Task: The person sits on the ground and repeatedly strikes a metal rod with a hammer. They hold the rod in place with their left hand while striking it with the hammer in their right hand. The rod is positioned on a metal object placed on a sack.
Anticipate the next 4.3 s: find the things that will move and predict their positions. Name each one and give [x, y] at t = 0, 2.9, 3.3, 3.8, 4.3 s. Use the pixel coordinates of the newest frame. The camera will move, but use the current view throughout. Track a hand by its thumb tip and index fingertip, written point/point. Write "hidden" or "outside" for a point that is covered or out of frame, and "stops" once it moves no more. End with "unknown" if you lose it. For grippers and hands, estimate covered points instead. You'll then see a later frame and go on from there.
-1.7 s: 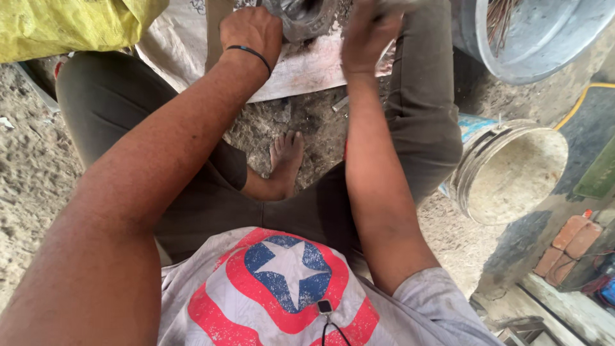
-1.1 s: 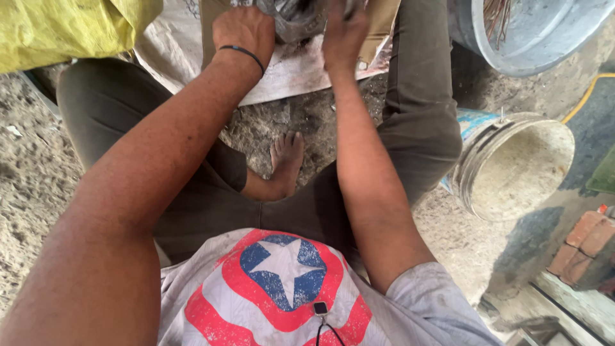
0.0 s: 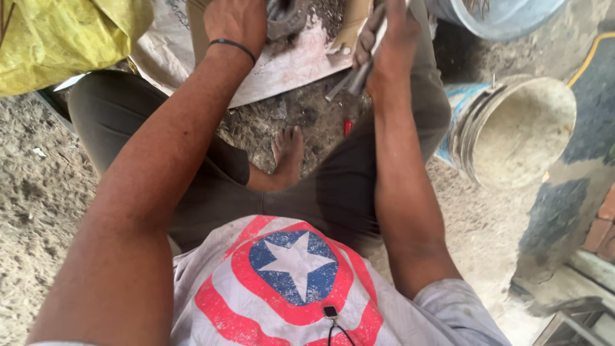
steel hammer: [378, 34] [449, 44] [419, 25] [333, 24] outside
left hand: [248, 5]/[252, 10] outside [261, 35]/[258, 31] [274, 25]/[254, 22] [275, 31]/[262, 40]
right hand: outside/[373, 26] [457, 21]/[431, 38] [410, 4]/[398, 26] [329, 12]/[329, 27] outside

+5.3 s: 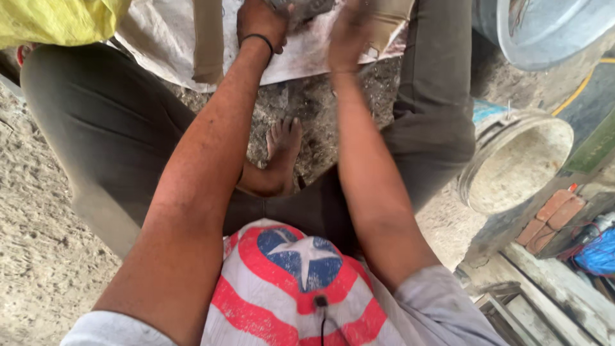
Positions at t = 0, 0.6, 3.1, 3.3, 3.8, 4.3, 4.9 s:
steel hammer: [357, 12] [459, 8] [514, 103] [505, 90] [452, 42] [483, 16] outside
thin metal rod: hidden hidden hidden hidden [277, 1] outside [296, 3]
right hand: outside/[332, 3] outside/[412, 15] [545, 91]/[510, 97] [546, 75]/[507, 84] [455, 9]/[429, 43] outside outside

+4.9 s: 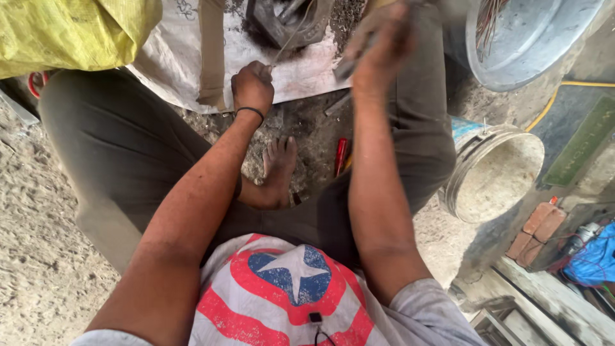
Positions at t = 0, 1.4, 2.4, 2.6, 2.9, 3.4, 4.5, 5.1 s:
steel hammer: [404, 19] [417, 25] [425, 63] [434, 55] [413, 68] [379, 45] [420, 4] outside
thin metal rod: [290, 38] [293, 39] [284, 32] [287, 32] [284, 28] [272, 39] hidden hidden
left hand: [269, 66]/[265, 73] [271, 65]/[265, 74] [272, 62]/[264, 65] [269, 66]/[261, 69] [275, 56]/[269, 62] [264, 57]/[263, 67] [23, 6]/outside outside
right hand: outside/[365, 18] outside/[373, 23] [423, 63]/[392, 85] [433, 52]/[398, 74] [426, 53]/[394, 76] [377, 32]/[361, 57] outside/[392, 22] outside/[393, 14]

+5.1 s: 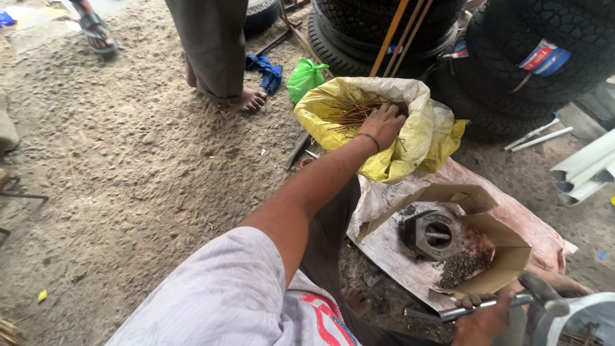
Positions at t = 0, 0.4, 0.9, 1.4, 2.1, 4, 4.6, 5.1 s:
steel hammer: [514, 301] [535, 319] [500, 320] [485, 319] [496, 316] [461, 288] [469, 286] [489, 283]
left hand: [394, 128]/[400, 123] [370, 183]/[383, 174] [361, 186]/[374, 174] [355, 185]/[364, 177] [359, 183]/[371, 173] unknown
right hand: [514, 291]/[493, 297] [534, 299]/[497, 301] [511, 299]/[500, 292] [508, 304]/[500, 304] [519, 301]/[506, 310] [472, 269]/[464, 273] [461, 272]/[458, 276] [477, 275]/[462, 281]

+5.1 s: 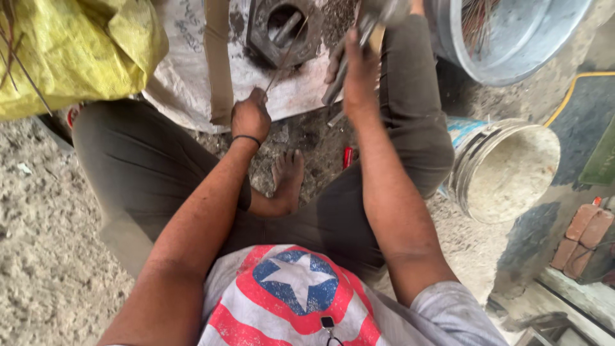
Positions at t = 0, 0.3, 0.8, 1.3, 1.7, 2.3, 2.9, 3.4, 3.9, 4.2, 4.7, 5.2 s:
steel hammer: [363, 34] [375, 34] [314, 30] [334, 37] [345, 34] [373, 31] [396, 38] [390, 29] [365, 29] [323, 40] [348, 40] [361, 33]
thin metal rod: [286, 56] [289, 52] [280, 76] [278, 57] [280, 55] [288, 53] [289, 54] [290, 55] [291, 56] [287, 62] [291, 58] [292, 58]
left hand: [261, 98]/[263, 95] [263, 100]/[265, 97] [269, 100]/[271, 99] [266, 97]/[266, 96] [266, 93]/[267, 85] [265, 98]/[267, 89] [268, 100]/[269, 91] stops
right hand: [346, 40]/[339, 57] [349, 45]/[344, 63] [300, 34]/[306, 51] [311, 38]/[318, 56] [327, 25]/[326, 51] [346, 30]/[336, 51] [354, 35]/[337, 41] [355, 21]/[340, 45] [358, 19]/[341, 50] [316, 29]/[317, 58] [328, 29]/[324, 45] [345, 24]/[335, 47]

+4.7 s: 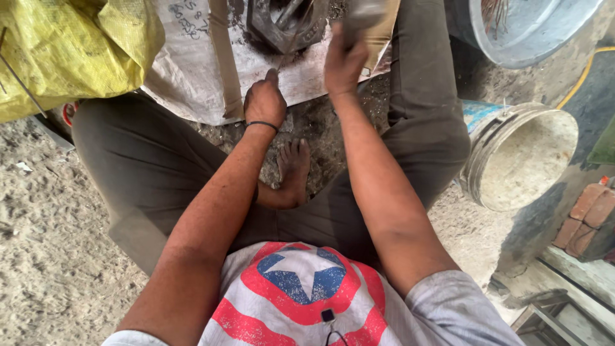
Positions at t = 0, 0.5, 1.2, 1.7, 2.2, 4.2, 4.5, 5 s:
steel hammer: [357, 21] [372, 14] [335, 22] [422, 49] [428, 49] outside [355, 12] [360, 42]
thin metal rod: hidden hidden hidden hidden hidden hidden outside [285, 39]
left hand: [272, 87]/[274, 77] [272, 87]/[274, 75] [272, 85]/[276, 78] [278, 77]/[276, 65] [280, 78]/[284, 66] [474, 8]/[476, 4] [321, 40]/[335, 34] [269, 79]/[267, 81]
right hand: [336, 10]/[330, 28] [355, 4]/[342, 29] [328, 7]/[326, 30] [443, 28]/[407, 47] [432, 47]/[401, 73] [359, 13]/[348, 24] [341, 11]/[339, 30] [343, 30]/[346, 49]

